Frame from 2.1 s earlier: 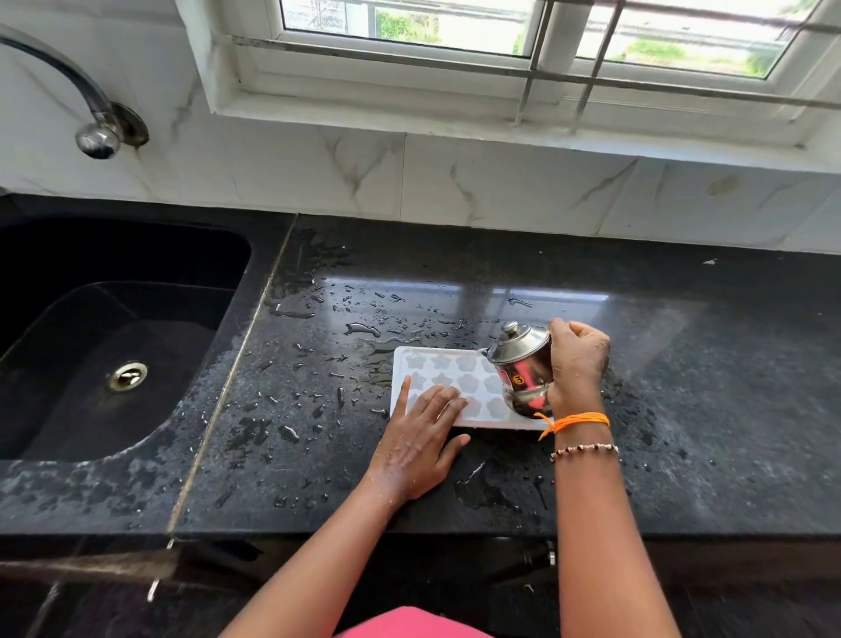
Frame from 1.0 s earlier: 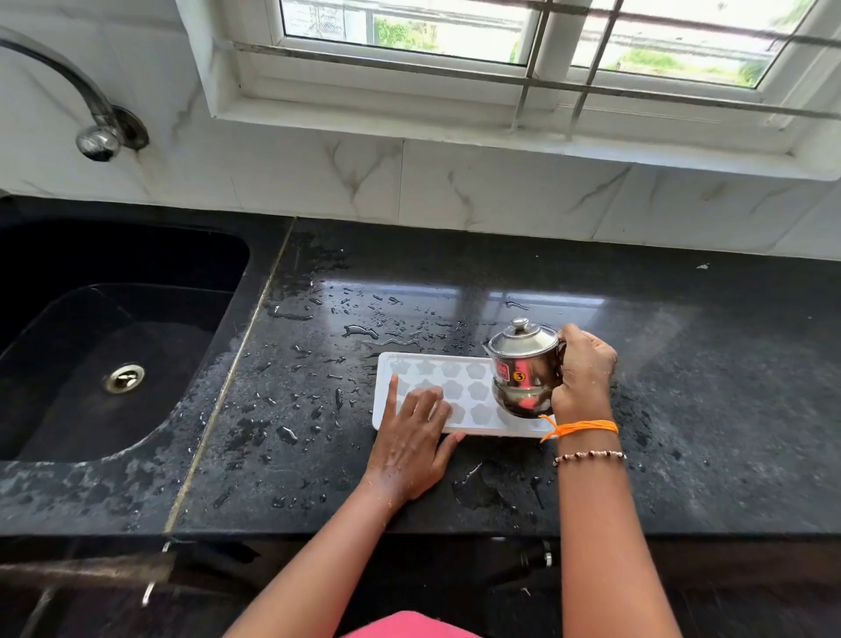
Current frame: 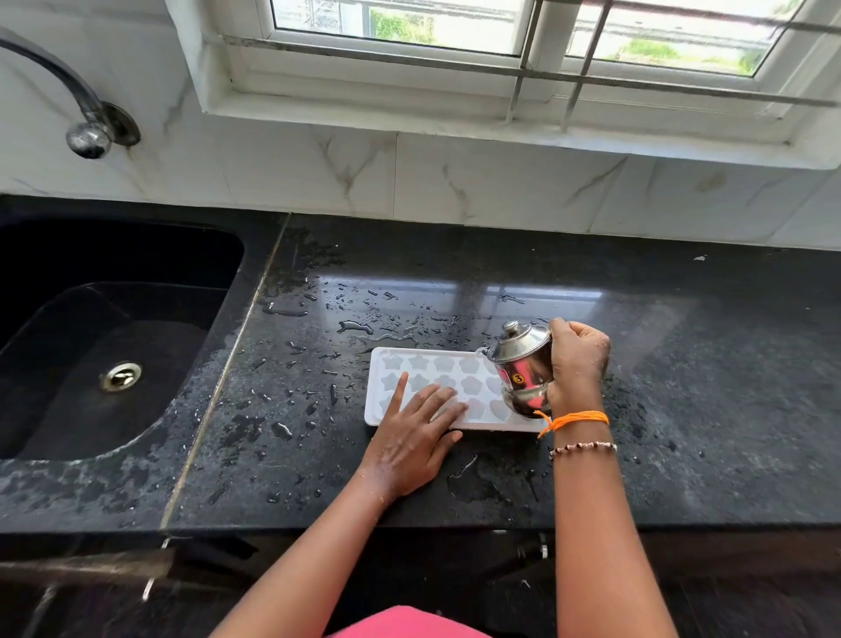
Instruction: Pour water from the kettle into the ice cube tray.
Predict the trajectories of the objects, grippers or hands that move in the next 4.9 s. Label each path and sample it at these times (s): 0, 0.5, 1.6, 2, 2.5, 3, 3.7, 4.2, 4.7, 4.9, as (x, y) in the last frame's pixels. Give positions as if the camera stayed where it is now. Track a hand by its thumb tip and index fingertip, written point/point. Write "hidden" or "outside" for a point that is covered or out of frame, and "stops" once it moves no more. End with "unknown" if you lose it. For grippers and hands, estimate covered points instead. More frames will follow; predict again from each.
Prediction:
small steel kettle with lid: (526, 368) (529, 368) (551, 372) (551, 374) (561, 370) (571, 377) (580, 383) (579, 382) (582, 388) (585, 400)
left hand: (457, 430)/(461, 405) (458, 429)/(460, 405) (488, 447)/(487, 411) (487, 449)/(486, 413) (489, 450)/(493, 411) (500, 458)/(505, 414) stops
right hand: (547, 327)/(547, 348) (557, 330)/(573, 341) (572, 329)/(581, 347) (572, 329)/(584, 348) (594, 338)/(608, 347) (594, 339)/(599, 359) (597, 343)/(606, 366) (602, 344)/(618, 361) (621, 359)/(634, 368) (611, 361)/(628, 372)

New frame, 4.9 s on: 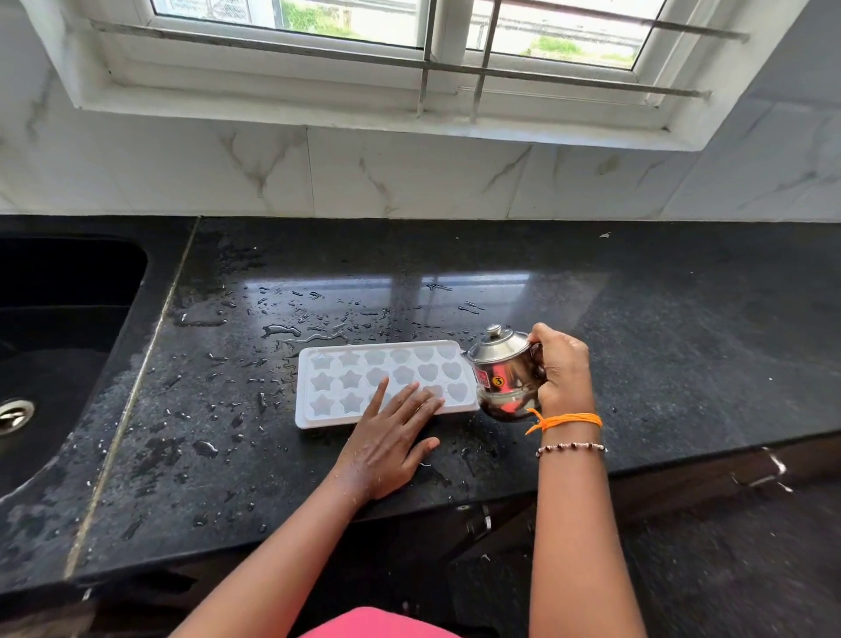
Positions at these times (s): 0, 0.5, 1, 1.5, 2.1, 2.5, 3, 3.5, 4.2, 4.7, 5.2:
small steel kettle with lid: (506, 374) (509, 379) (511, 379) (507, 370) (485, 371) (483, 373) (487, 373) (486, 371) (462, 367) stops
left hand: (434, 437)/(436, 400) (432, 438)/(435, 401) (432, 437)/(435, 401) (431, 437)/(432, 401) (421, 439)/(418, 406) (421, 438)/(418, 404) (421, 439)/(418, 404) (419, 440)/(418, 405) (400, 435)/(395, 402) stops
right hand: (526, 335)/(540, 343) (517, 336)/(532, 354) (523, 335)/(540, 351) (538, 334)/(550, 345) (503, 324)/(517, 338) (494, 328)/(513, 341) (500, 326)/(517, 343) (505, 325)/(517, 339) (480, 322)/(491, 334) (466, 323)/(481, 335) (462, 323)/(481, 334)

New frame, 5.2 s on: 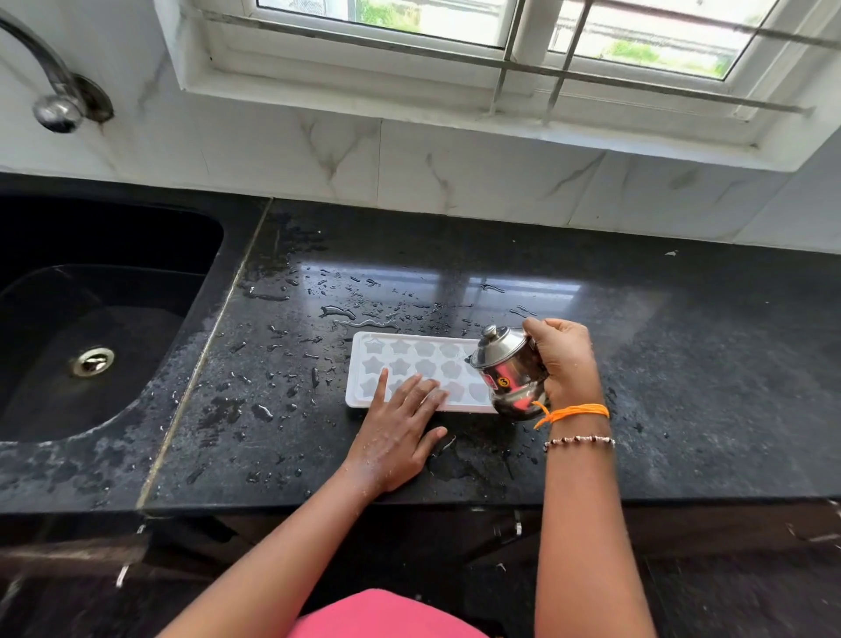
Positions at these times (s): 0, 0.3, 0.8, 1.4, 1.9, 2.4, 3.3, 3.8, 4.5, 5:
small steel kettle with lid: (510, 372) (514, 370) (502, 356) (485, 364) (487, 365) (488, 363) (470, 353) (458, 356) (458, 356) (457, 347)
left hand: (441, 428)/(437, 395) (441, 428)/(437, 396) (427, 416)/(421, 381) (419, 412)/(414, 391) (420, 412)/(414, 390) (419, 412)/(414, 390) (409, 398)/(371, 356) (413, 402)/(367, 364) (415, 400)/(370, 360) (407, 389)/(359, 345)
right hand: (519, 325)/(540, 337) (526, 320)/(542, 335) (532, 316)/(542, 327) (493, 317)/(511, 329) (491, 320)/(509, 330) (494, 317)/(512, 329) (488, 303)/(497, 314) (460, 311)/(474, 317) (459, 310)/(475, 316) (479, 302)/(485, 312)

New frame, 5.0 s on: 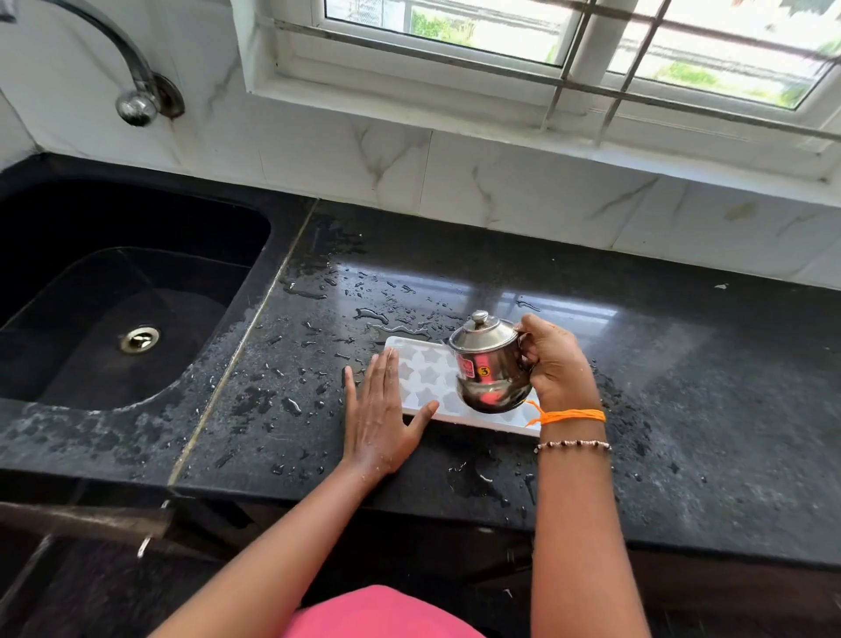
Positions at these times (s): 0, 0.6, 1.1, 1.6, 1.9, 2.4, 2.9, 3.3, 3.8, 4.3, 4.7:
small steel kettle with lid: (490, 363) (461, 359) (459, 359) (462, 359) (465, 357) (462, 364) (460, 372) (462, 375) (463, 375) (464, 376) (468, 370)
left hand: (434, 400)/(391, 350) (427, 400)/(372, 345) (428, 400)/(375, 348) stops
right hand: (517, 319)/(523, 330) (468, 313)/(481, 322) (461, 319)/(478, 324) (465, 317)/(483, 323) (476, 311)/(490, 320) (474, 321)/(488, 327) (462, 331)/(477, 335) (462, 334)/(479, 339) (462, 334)/(480, 339) (465, 338)/(479, 339) (483, 328)/(501, 336)

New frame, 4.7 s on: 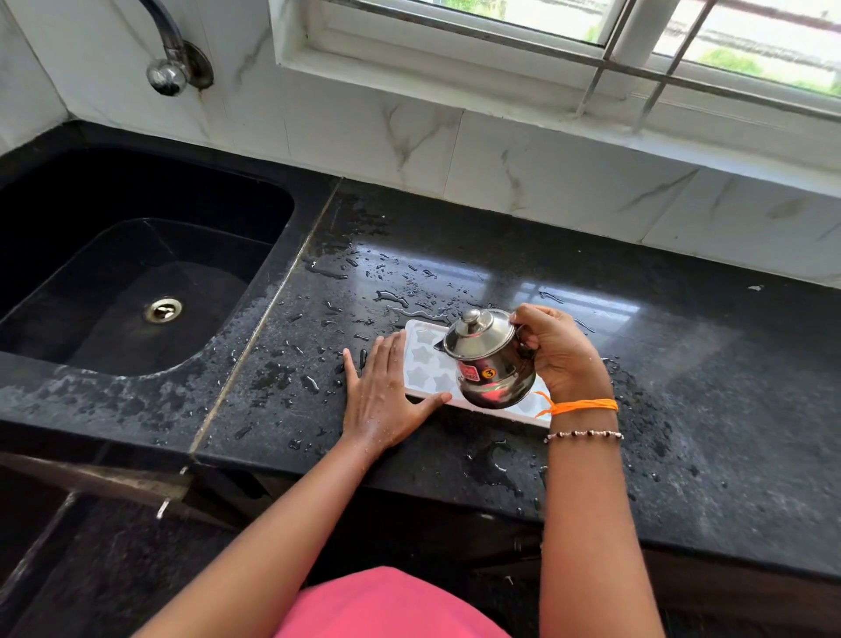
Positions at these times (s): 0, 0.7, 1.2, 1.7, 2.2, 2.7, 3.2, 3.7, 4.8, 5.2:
small steel kettle with lid: (490, 359) (508, 375) (512, 377) (515, 376) (530, 376) (541, 387) (543, 391) (542, 390) (555, 389) (570, 397)
left hand: (448, 393)/(399, 327) (447, 407)/(429, 371) (447, 412)/(428, 372) (447, 411)/(430, 371) (456, 422)/(445, 367) (457, 429)/(452, 374) (456, 433)/(451, 375) (456, 434)/(451, 375) (475, 422)/(469, 385) (483, 430)/(485, 413)
right hand: (508, 317)/(528, 326) (511, 331)/(529, 337) (514, 332)/(535, 340) (522, 333)/(544, 336) (549, 332)/(568, 348) (548, 346)/(567, 354) (549, 348)/(567, 356) (548, 347)/(566, 356) (579, 347)/(592, 358) (578, 353)/(602, 364)

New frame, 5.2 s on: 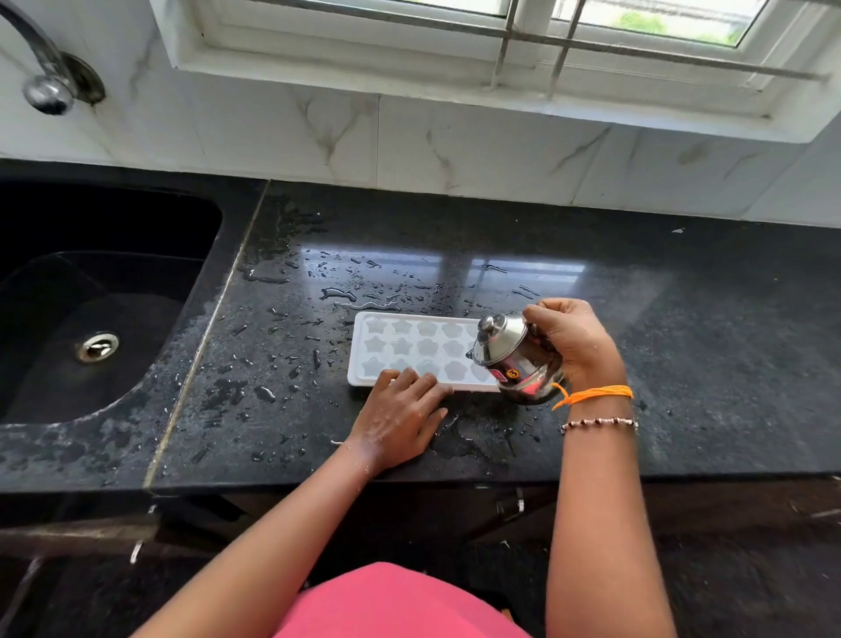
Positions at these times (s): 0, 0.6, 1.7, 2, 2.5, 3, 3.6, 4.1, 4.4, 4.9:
small steel kettle with lid: (516, 358) (517, 358) (528, 354) (538, 360) (538, 367) (540, 368) (545, 366) (548, 362) (560, 364) (569, 376)
left hand: (443, 406)/(444, 389) (439, 404)/(445, 386) (466, 413)/(467, 383) (475, 424)/(473, 388) (473, 422)/(471, 383) (473, 420)/(470, 384) (472, 421)/(472, 384) (475, 422)/(473, 385) (493, 430)/(495, 390) (497, 433)/(505, 390)
right hand: (518, 316)/(539, 321) (515, 318)/(536, 321) (544, 311)/(560, 319) (548, 315)/(567, 326) (539, 322)/(559, 333) (541, 325)/(563, 334) (548, 323)/(574, 333) (559, 319)/(577, 330) (571, 320)/(586, 333) (574, 333)/(598, 345)

